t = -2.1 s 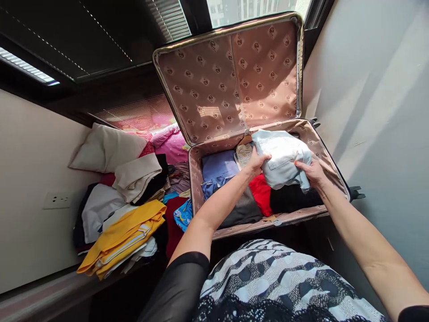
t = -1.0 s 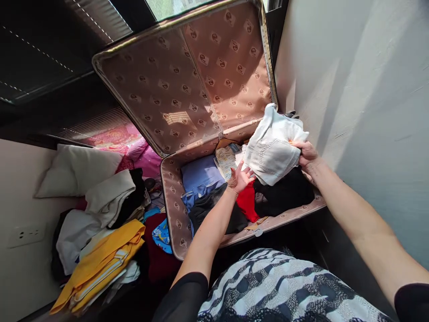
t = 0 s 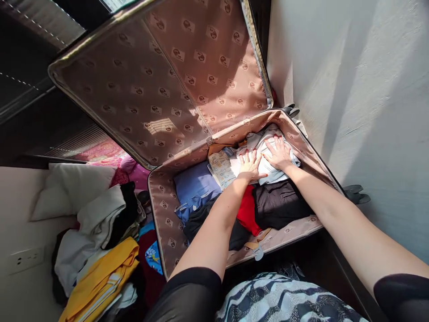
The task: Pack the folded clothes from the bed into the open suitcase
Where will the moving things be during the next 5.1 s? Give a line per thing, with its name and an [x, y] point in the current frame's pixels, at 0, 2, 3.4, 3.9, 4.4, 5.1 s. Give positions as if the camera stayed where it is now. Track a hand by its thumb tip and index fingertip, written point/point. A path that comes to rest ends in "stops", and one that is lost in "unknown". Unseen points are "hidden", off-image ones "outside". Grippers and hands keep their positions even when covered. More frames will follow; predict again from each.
white folded garment: [101, 215] [103, 215] [17, 288] [194, 218] [215, 201] [222, 170]
left hand: [269, 175]/[264, 159] [88, 217]/[102, 210] [59, 269]/[60, 245] [184, 205]/[189, 200] unknown
right hand: [263, 156]/[264, 143] [178, 228]/[191, 207] [7, 314]/[52, 265] [200, 225]/[214, 194] [225, 209]/[230, 189] [233, 182]/[230, 167]

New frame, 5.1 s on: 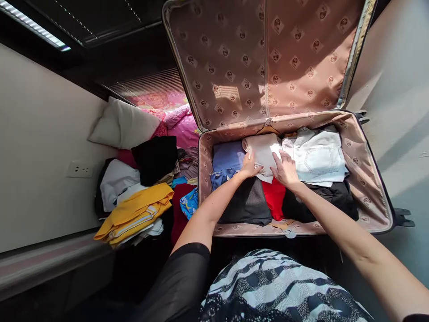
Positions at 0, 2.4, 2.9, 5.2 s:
black elastic-waist shorts: [155, 158] [221, 149] [231, 161] [231, 158]
left hand: [260, 167]/[253, 151] [203, 153]/[213, 157] [219, 178]/[217, 166] unknown

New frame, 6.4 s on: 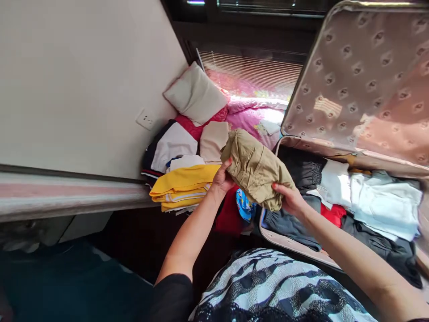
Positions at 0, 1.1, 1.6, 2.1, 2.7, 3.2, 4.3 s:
khaki shorts: [257, 168] [399, 208] [410, 231] [390, 240] [378, 232] [409, 246] [381, 246]
left hand: [232, 152]/[241, 153] [401, 210]/[381, 203] [407, 229]/[395, 222] [367, 237]/[363, 224] [377, 233]/[367, 223] [398, 238]/[403, 231] [388, 250]/[388, 231]
right hand: [273, 183]/[268, 168] [381, 223]/[371, 206] [414, 239]/[398, 226] unknown

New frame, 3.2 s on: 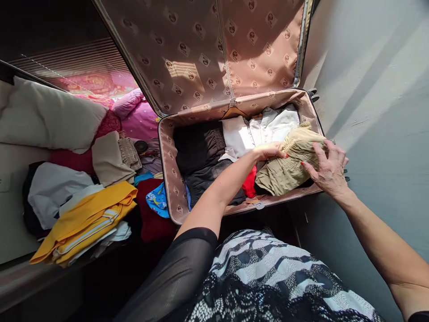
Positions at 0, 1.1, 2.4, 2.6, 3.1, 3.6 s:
khaki shorts: [290, 163] [286, 171] [283, 168] [266, 154] [252, 167] [252, 172]
left hand: [286, 160]/[290, 152] [282, 174]/[281, 158] [217, 203]/[222, 196] [228, 185]/[232, 181] [235, 165]/[236, 160] [258, 182]/[252, 161]
right hand: [302, 162]/[309, 144] [291, 179]/[285, 166] [292, 164]/[286, 161] [269, 161]/[268, 154] [251, 169]/[250, 163] unknown

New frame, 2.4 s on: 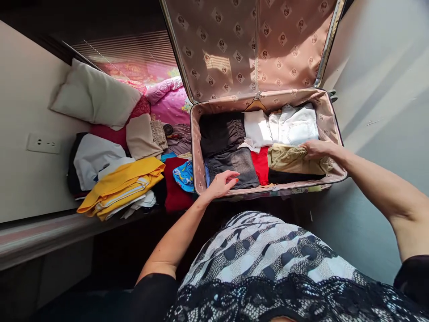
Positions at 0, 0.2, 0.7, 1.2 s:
khaki shorts: [297, 159] [283, 144] [267, 157] [266, 162]
left hand: [238, 180]/[241, 176] [247, 167]/[249, 165] [252, 152]/[253, 149] [271, 171]/[267, 152]
right hand: [306, 156]/[301, 153] [285, 150]/[284, 144] [266, 158]/[265, 154] unknown

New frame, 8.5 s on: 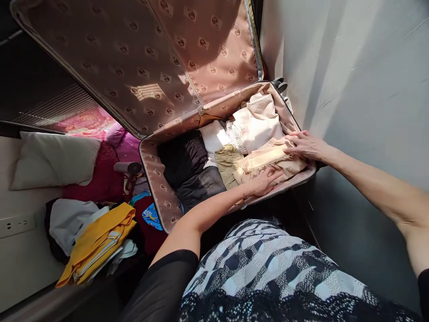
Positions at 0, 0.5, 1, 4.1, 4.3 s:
tan elastic-waist shorts: [269, 162] [276, 165] [258, 174] stops
yellow garment with white stripes: [99, 241] [99, 241] [99, 241] [190, 144] [188, 144]
left hand: [273, 185]/[285, 175] [266, 176]/[269, 163] [230, 185]/[227, 169] [187, 180]/[187, 159] [189, 177]/[190, 160]

